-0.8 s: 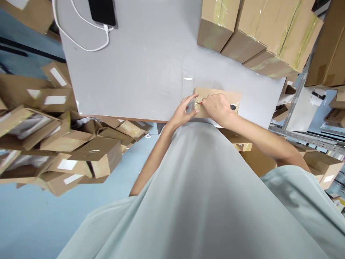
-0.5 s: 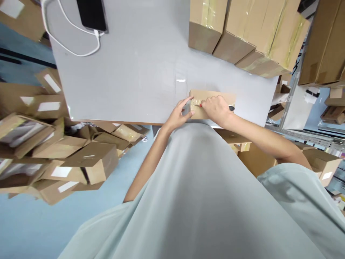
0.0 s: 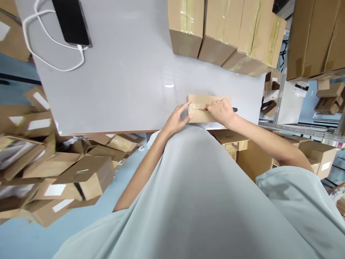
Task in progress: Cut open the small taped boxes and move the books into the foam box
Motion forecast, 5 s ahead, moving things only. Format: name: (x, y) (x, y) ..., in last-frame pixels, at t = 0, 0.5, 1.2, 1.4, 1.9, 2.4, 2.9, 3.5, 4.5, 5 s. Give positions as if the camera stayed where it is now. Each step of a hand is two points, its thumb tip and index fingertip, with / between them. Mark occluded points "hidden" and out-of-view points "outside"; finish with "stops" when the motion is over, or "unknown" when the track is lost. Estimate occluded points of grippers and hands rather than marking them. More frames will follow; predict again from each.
small taped cardboard box: (208, 109) (210, 109) (209, 108) (209, 108) (210, 108) (210, 109) (197, 106) (180, 95) (178, 91) (193, 100)
red and black utility knife: (221, 109) (234, 108) (221, 108) (220, 108) (219, 108) (241, 112) (257, 114) (208, 112) (206, 89) (221, 109)
left hand: (193, 116)/(190, 101) (193, 116)/(190, 101) (193, 116)/(190, 101) (193, 115)/(191, 101) (193, 116)/(190, 101) (193, 115)/(191, 101) (178, 112)/(174, 99) (169, 117)/(160, 99) (164, 67)/(169, 73) (173, 105)/(174, 102)
right hand: (209, 111)/(210, 109) (225, 107)/(223, 108) (210, 109)/(211, 109) (210, 109)/(211, 109) (209, 108)/(208, 109) (234, 111)/(231, 112) (251, 115)/(253, 117) (199, 112)/(201, 114) (199, 71)/(201, 84) (211, 102)/(212, 103)

